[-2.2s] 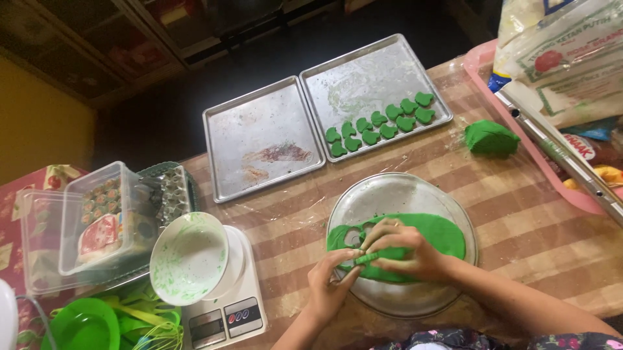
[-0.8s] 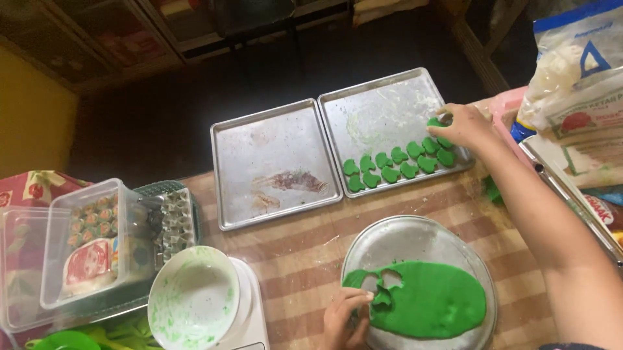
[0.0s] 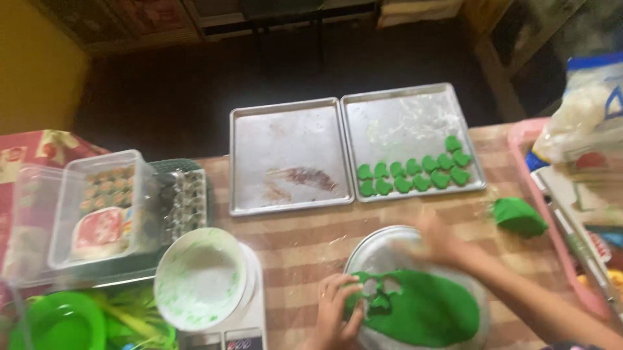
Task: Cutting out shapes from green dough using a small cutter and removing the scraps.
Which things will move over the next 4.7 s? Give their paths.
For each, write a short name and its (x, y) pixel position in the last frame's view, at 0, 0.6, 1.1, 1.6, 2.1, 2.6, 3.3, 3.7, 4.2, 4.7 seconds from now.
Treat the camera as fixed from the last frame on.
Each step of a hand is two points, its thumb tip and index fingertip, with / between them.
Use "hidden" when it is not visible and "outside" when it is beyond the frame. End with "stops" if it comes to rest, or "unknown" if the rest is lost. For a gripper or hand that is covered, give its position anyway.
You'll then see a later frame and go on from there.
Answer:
small green cookie cutter: (380, 304) (358, 284) (372, 281) (365, 298) (369, 279) (371, 280) (368, 280) stops
left hand: (360, 303)/(360, 290) (332, 258)/(328, 240) (350, 269)/(352, 257) (369, 282)/(363, 260) (360, 273)/(354, 251) (359, 272)/(353, 252) (361, 274)/(357, 252) (365, 280)/(358, 256) stops
right hand: (396, 245)/(385, 224) (362, 268)/(360, 253) (377, 270)/(375, 252) (372, 280)/(373, 262) (371, 271)/(372, 235) (377, 260)/(378, 255) (393, 240)/(394, 235) (378, 269)/(378, 257) (378, 277)/(378, 263) (376, 277)/(378, 262)

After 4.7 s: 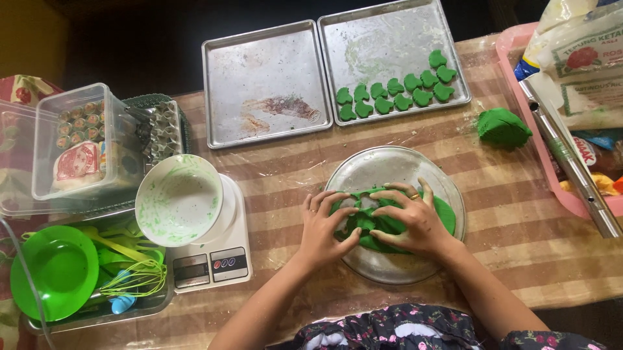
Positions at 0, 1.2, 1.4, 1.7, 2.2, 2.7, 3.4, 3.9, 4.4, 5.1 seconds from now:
left hand: (359, 231)/(357, 212) (361, 231)/(360, 212) (360, 230)/(361, 214) (361, 230)/(361, 215) (361, 229)/(361, 215) (361, 231)/(361, 217) (368, 237)/(360, 220) (368, 237)/(359, 219) (366, 236)/(358, 220) (362, 231)/(354, 230)

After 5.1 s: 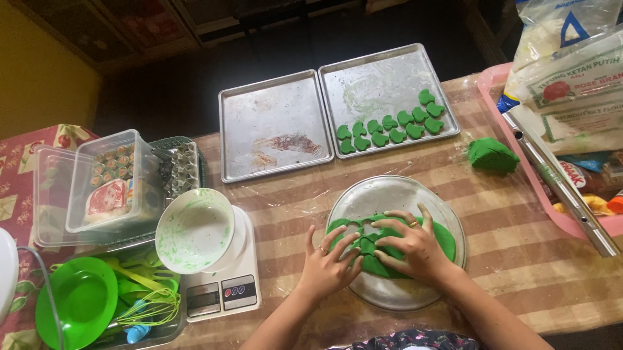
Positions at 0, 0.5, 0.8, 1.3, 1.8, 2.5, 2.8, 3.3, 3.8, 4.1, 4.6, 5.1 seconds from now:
right hand: (376, 253)/(380, 249) (376, 254)/(377, 248) (376, 256)/(377, 249) (376, 255)/(377, 248) (377, 256)/(376, 248) (376, 255)/(376, 248) (376, 255)/(377, 248) (376, 255)/(376, 249) (376, 254)/(376, 249) (376, 255)/(376, 249) (375, 258)/(369, 243) (374, 257)/(368, 242)

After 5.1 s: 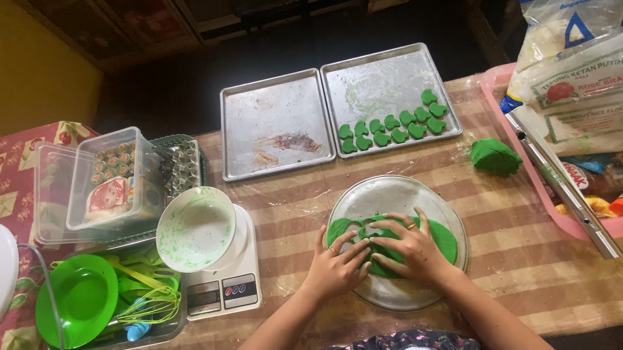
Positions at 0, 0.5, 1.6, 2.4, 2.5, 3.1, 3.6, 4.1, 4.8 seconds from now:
left hand: (371, 260)/(368, 251) (370, 259)/(367, 247) (369, 257)/(367, 250) (371, 264)/(373, 255) (371, 265)/(374, 255) (374, 267)/(376, 254) (374, 268)/(379, 253) stops
right hand: (376, 256)/(370, 242) (376, 257)/(370, 241) (377, 256)/(374, 245) (379, 256)/(375, 245) (380, 255)/(374, 244) (383, 245)/(379, 242) stops

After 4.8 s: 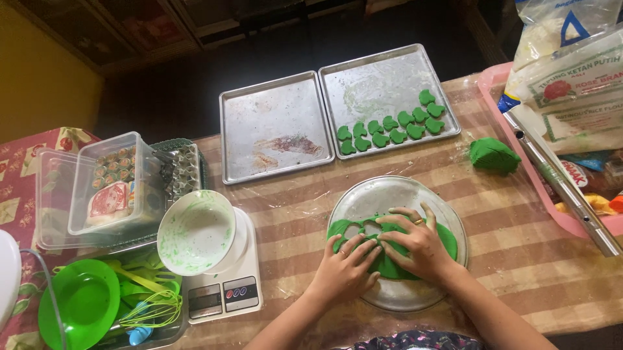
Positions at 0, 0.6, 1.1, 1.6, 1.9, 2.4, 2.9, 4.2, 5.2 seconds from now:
left hand: (378, 272)/(379, 248) (376, 271)/(375, 244) (379, 272)/(370, 232) (380, 272)/(368, 232) (381, 273)/(368, 231) (378, 272)/(364, 234) (375, 271)/(364, 238) (374, 267)/(363, 242) (350, 242)/(346, 218)
right hand: (383, 244)/(382, 241) (382, 245)/(381, 242) (383, 245)/(382, 243) (383, 245)/(381, 242) (382, 245)/(381, 242) (384, 247)/(382, 243) (383, 246)/(382, 243) (383, 245)/(382, 242) (367, 253)/(365, 240)

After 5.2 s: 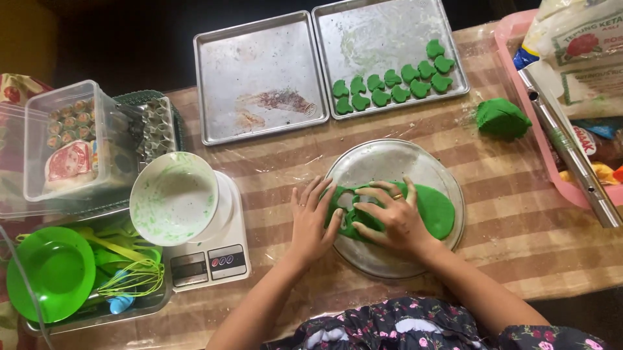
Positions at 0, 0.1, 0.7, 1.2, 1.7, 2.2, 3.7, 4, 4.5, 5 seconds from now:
small green cookie cutter: (358, 218) (359, 217) (362, 211) (363, 213) (359, 214) (359, 216) (365, 207) stops
left hand: (341, 211)/(337, 186) (342, 212)/(338, 187) (343, 212)/(340, 188) (342, 213)/(340, 189) (342, 213)/(341, 190) (342, 212)/(340, 190) (354, 222)/(349, 190) stops
right hand: (358, 223)/(357, 209) (358, 220)/(358, 207) (354, 220)/(354, 193) (361, 222)/(356, 197) (351, 226)/(352, 202) (354, 220)/(356, 211) (357, 211)/(365, 202) (357, 212)/(365, 202) (362, 211)/(366, 202) (367, 209)/(364, 202)

